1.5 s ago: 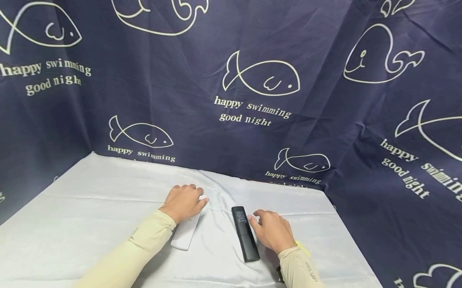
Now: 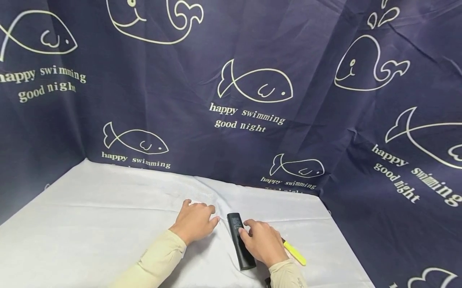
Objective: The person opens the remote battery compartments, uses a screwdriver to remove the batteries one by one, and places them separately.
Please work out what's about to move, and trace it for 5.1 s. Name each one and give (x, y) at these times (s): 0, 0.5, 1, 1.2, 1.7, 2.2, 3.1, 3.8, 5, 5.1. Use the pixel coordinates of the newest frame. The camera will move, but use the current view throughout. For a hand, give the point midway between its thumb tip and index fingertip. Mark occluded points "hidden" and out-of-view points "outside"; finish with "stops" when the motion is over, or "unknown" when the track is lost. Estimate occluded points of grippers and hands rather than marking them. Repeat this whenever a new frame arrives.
black remote control: (240, 240) (240, 240) (240, 240) (242, 238) (242, 237) (242, 238) (244, 231) (239, 221) (228, 218) (229, 218)
black battery cover: (245, 257) (245, 257) (245, 257) (244, 257) (244, 259) (244, 262) (248, 250) (244, 235) (233, 238) (234, 239)
left hand: (219, 217) (227, 223) (232, 227) (234, 226) (236, 225) (240, 224) (237, 223) (239, 213) (229, 194) (230, 195)
right hand: (246, 227) (246, 229) (247, 232) (246, 237) (246, 245) (245, 250) (247, 236) (242, 228) (232, 223) (234, 224)

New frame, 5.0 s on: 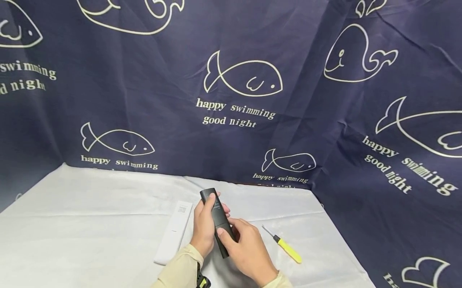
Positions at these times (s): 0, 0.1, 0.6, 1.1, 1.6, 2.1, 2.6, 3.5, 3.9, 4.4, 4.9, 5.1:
right hand: (224, 226) (225, 226) (228, 228) (224, 230) (224, 230) (224, 229) (223, 229) (220, 228) (221, 228) (220, 229) (218, 233) (217, 232)

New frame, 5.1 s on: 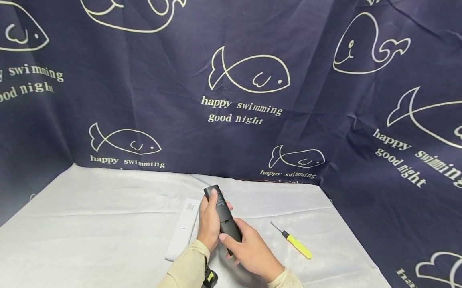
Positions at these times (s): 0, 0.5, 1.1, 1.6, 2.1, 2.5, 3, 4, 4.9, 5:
black battery cover: (232, 235) (230, 234) (231, 234) (232, 234) (234, 234) (234, 234) (236, 231) (247, 226) (256, 230) (256, 230)
right hand: (225, 230) (226, 231) (226, 232) (227, 233) (228, 232) (229, 234) (232, 232) (244, 227) (258, 238) (258, 238)

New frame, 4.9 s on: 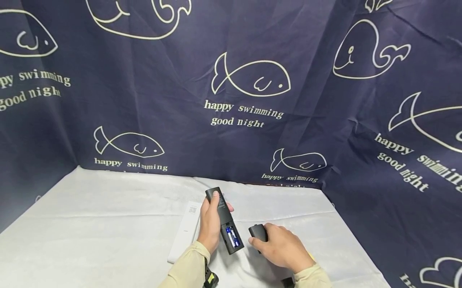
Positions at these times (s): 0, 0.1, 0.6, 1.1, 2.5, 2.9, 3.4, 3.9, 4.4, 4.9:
black battery cover: (258, 234) (259, 234) (263, 236) (266, 238) (265, 245) stops
yellow-handled screwdriver: (311, 256) (311, 256) hidden hidden (287, 238) (291, 241) (292, 242) (292, 242) (289, 242) (285, 240)
right hand: (260, 241) (261, 241) (267, 244) (271, 247) (297, 238) (299, 246) (302, 248) (300, 248) (297, 249) (292, 246)

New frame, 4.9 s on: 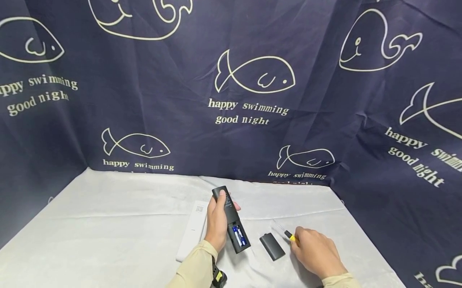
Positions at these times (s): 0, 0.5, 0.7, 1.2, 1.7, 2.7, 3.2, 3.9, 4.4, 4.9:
yellow-handled screwdriver: (292, 238) (278, 234) (279, 233) (277, 236) (276, 243) (274, 248) (272, 246) (273, 249) (271, 249) (274, 241)
right hand: (300, 245) (284, 240) (285, 240) (277, 239) (273, 247) (271, 253) (267, 248) (269, 251) (267, 252) (269, 245)

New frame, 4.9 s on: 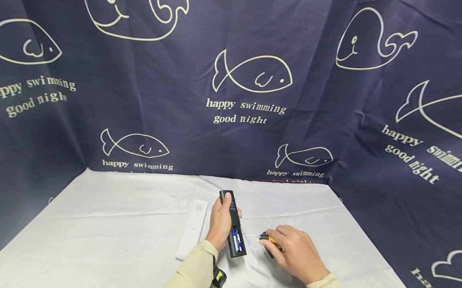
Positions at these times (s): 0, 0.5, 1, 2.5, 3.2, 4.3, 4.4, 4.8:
yellow-handled screwdriver: (271, 239) (269, 246) (267, 248) (266, 250) stops
right hand: (267, 243) (265, 250) (262, 251) (261, 253) stops

